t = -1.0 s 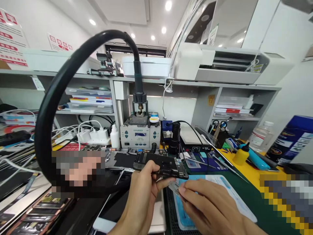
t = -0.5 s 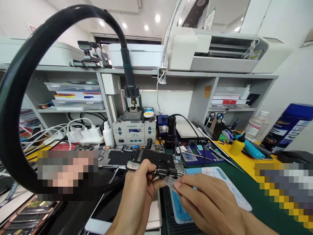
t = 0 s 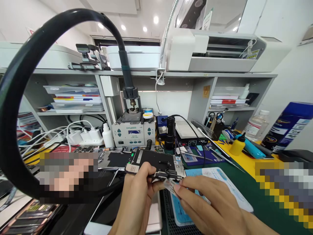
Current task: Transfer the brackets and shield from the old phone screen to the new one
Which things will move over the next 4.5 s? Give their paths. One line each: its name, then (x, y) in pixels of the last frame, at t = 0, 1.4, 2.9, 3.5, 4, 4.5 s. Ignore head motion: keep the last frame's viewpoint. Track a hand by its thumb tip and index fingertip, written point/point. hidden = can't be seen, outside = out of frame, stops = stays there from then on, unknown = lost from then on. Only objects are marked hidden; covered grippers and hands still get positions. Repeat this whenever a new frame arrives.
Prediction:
left hand: (158, 166)/(157, 165) (162, 167)/(164, 162) (160, 166)/(157, 162) (164, 167)/(161, 170) (165, 167)/(164, 172) (166, 165)/(165, 170)
right hand: (188, 196)/(177, 192) (189, 194)/(181, 192) (192, 195)/(182, 195) (191, 199)/(179, 197) (192, 201)/(179, 200) unknown

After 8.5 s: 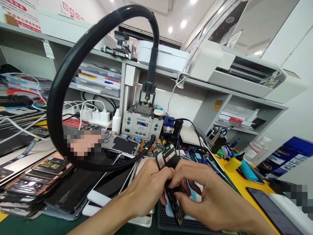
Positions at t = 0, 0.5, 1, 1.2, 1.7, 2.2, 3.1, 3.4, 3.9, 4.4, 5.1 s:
phone screen assembly with black backing: (172, 184) (173, 185) (173, 186) (174, 187) (174, 187) (173, 185) (179, 182) (175, 181) stops
right hand: (183, 195)/(174, 196) (182, 194)/(175, 202) (186, 196)/(179, 208) (187, 198)/(181, 209) (188, 200)/(182, 209) (181, 194)/(177, 201) (179, 183)/(182, 190) (176, 184)/(175, 186) (173, 183)/(175, 184) (174, 182)/(174, 187) (175, 182)/(178, 189)

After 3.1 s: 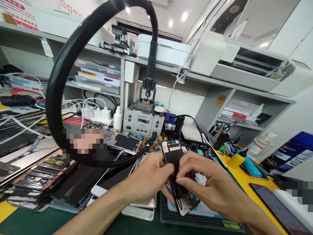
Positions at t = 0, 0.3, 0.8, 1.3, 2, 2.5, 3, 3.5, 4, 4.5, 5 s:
phone screen assembly with black backing: (179, 178) (176, 177) (173, 177) (173, 177) (174, 179) (175, 180) (177, 179) (177, 180) (178, 181) (180, 181) (180, 179)
left hand: (175, 169)/(189, 167) (177, 166)/(183, 175) (175, 160)/(178, 175) (175, 169)/(176, 177) (177, 171)/(175, 180) (176, 168)/(174, 180) (177, 170)/(176, 186) (177, 170)/(178, 186) (178, 171)/(191, 184) (178, 172)/(187, 186) (181, 169)/(183, 179)
right hand: (180, 179)/(183, 185) (177, 179)/(176, 182) (174, 179)/(175, 180) (174, 177)/(175, 183) (176, 177)/(178, 184) (178, 179)/(181, 186) (180, 182)/(182, 189) (182, 185)/(185, 193) (184, 189)/(186, 193) (185, 191)/(187, 194) (188, 192)/(190, 194)

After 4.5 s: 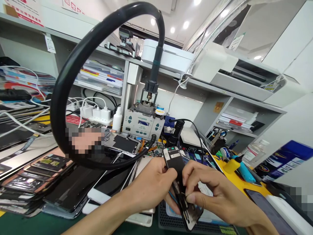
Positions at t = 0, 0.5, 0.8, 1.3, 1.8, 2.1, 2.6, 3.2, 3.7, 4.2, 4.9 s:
phone screen assembly with black backing: (181, 185) (182, 184) (184, 180) (182, 177) (183, 180) (183, 181) (184, 183) (185, 184) (181, 174) (175, 155) (174, 154)
left hand: (180, 177)/(189, 190) (183, 173)/(185, 183) (184, 171)/(191, 173) (180, 176)/(187, 175) (179, 181)/(189, 175) (180, 182)/(190, 173) (181, 184)/(193, 171) (183, 186)/(194, 172) (181, 172)/(187, 164) (181, 158)/(176, 148) (181, 159)/(172, 141)
right hand: (187, 196)/(189, 199) (190, 196)/(192, 199) (187, 189)/(189, 192) (187, 190)/(188, 195) (190, 190)/(192, 194) (190, 192)/(191, 195) (192, 195)/(196, 199) (192, 196)/(196, 201) (197, 177)/(191, 170) (182, 176)/(187, 182) (180, 171)/(182, 181)

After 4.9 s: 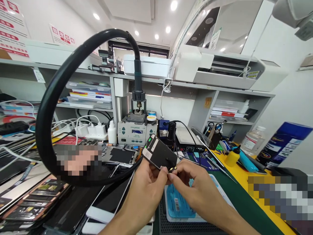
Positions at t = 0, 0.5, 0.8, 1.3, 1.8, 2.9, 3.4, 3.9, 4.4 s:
left hand: (169, 163)/(161, 146) (168, 166)/(166, 159) (166, 166)/(166, 160) (166, 167)/(166, 162) (167, 169)/(166, 163) (168, 168)/(165, 162) (176, 169)/(170, 156) (174, 172)/(170, 162) (174, 174)/(169, 161)
right hand: (171, 174)/(174, 185) (171, 175)/(172, 183) (171, 175)/(173, 183) (174, 179)/(175, 186) (176, 180)/(175, 185) (178, 182)/(176, 184) (175, 177)/(174, 180) stops

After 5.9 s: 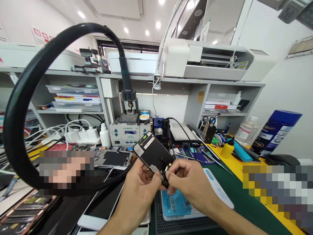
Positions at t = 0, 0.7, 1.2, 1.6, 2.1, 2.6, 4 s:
left hand: (166, 169)/(161, 161) (163, 167)/(160, 157) (162, 168)/(160, 158) (162, 167)/(158, 159) (161, 166)/(158, 159) (161, 166)/(158, 159) (164, 165)/(161, 153)
right hand: (167, 176)/(168, 179) (165, 173)/(168, 179) (164, 174)/(167, 180) (165, 174)/(168, 180) (164, 173)/(167, 181) (164, 172)/(168, 179) (167, 170)/(169, 175)

